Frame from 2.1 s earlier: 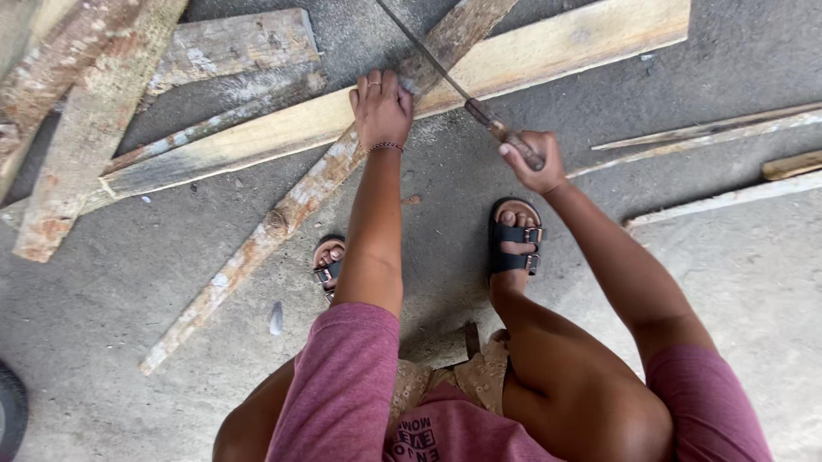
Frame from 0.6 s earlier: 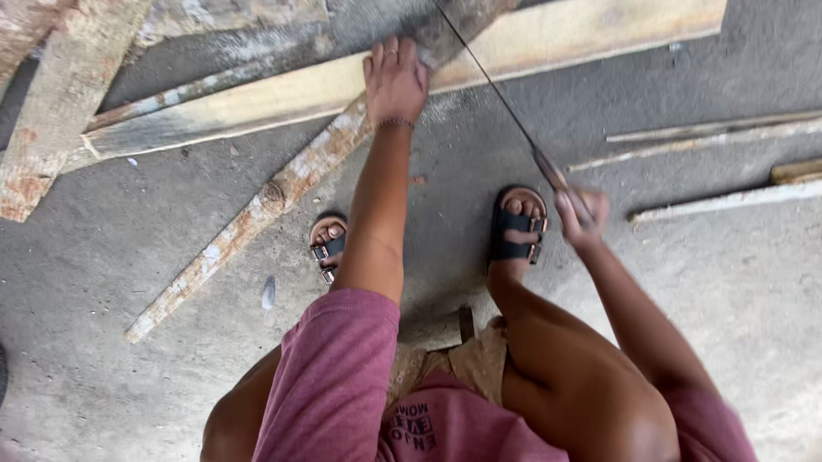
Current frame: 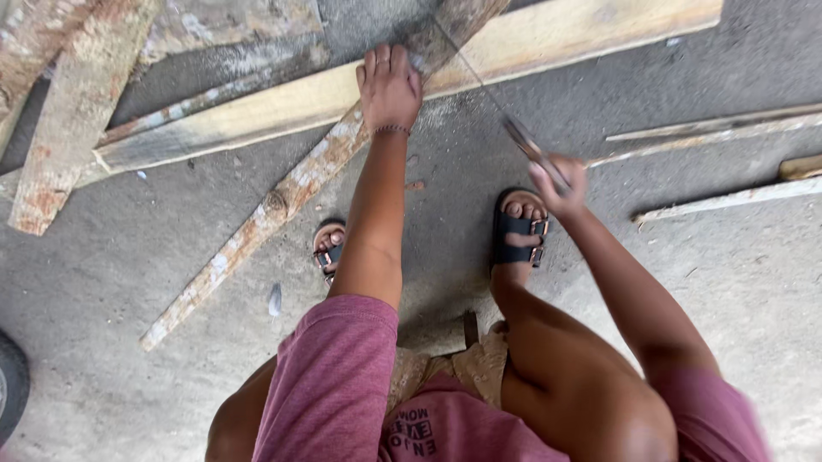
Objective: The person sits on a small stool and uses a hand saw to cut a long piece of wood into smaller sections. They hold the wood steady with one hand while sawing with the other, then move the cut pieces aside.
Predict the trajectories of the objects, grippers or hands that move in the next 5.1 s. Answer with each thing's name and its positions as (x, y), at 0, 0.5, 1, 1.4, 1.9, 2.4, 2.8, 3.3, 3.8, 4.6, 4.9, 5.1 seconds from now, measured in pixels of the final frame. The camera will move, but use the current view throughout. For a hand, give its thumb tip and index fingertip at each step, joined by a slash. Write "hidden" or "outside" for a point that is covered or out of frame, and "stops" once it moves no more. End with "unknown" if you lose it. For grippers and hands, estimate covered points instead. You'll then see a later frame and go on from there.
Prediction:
hand saw with wooden handle: (488, 92) (507, 110) (507, 120) (486, 93) (461, 62) (467, 58) (498, 104) (506, 121) (507, 126) (457, 53) (503, 120) (467, 68)
right hand: (533, 169)/(547, 185) (555, 196)/(562, 215) (559, 214)/(563, 224) (538, 181)/(544, 190) (506, 143)/(512, 151) (509, 132)/(519, 150) (546, 187)/(547, 204) (568, 205)/(567, 220) (567, 212)/(563, 219) (511, 130)/(521, 148) (560, 210)/(561, 222) (515, 145)/(521, 162)

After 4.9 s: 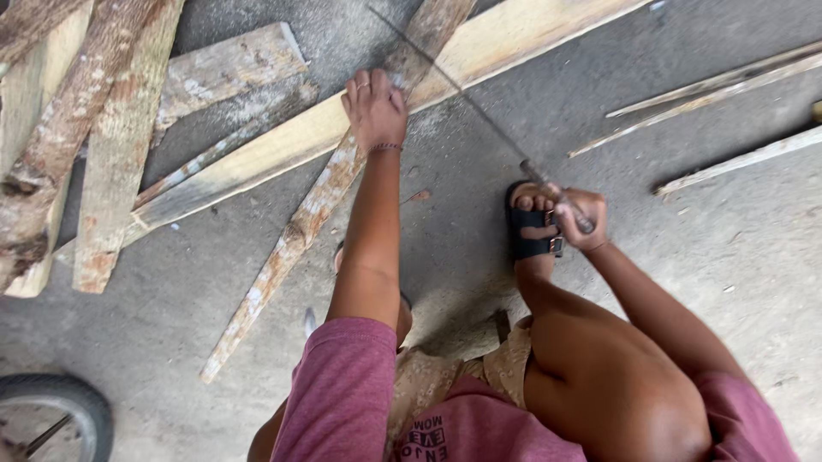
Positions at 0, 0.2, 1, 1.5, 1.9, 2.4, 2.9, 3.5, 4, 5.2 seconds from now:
hand saw with wooden handle: (487, 119) (443, 77) (463, 106) (446, 84) (407, 69) (395, 64) (414, 65) (405, 54) (415, 67) (439, 82)
right hand: (560, 197)/(565, 210) (503, 141)/(515, 156) (530, 183)/(534, 192) (512, 167)/(520, 177) (479, 134)/(489, 146) (470, 133)/(478, 141) (481, 137)/(490, 147) (475, 119)/(489, 130) (481, 136)/(495, 145) (496, 165)/(508, 165)

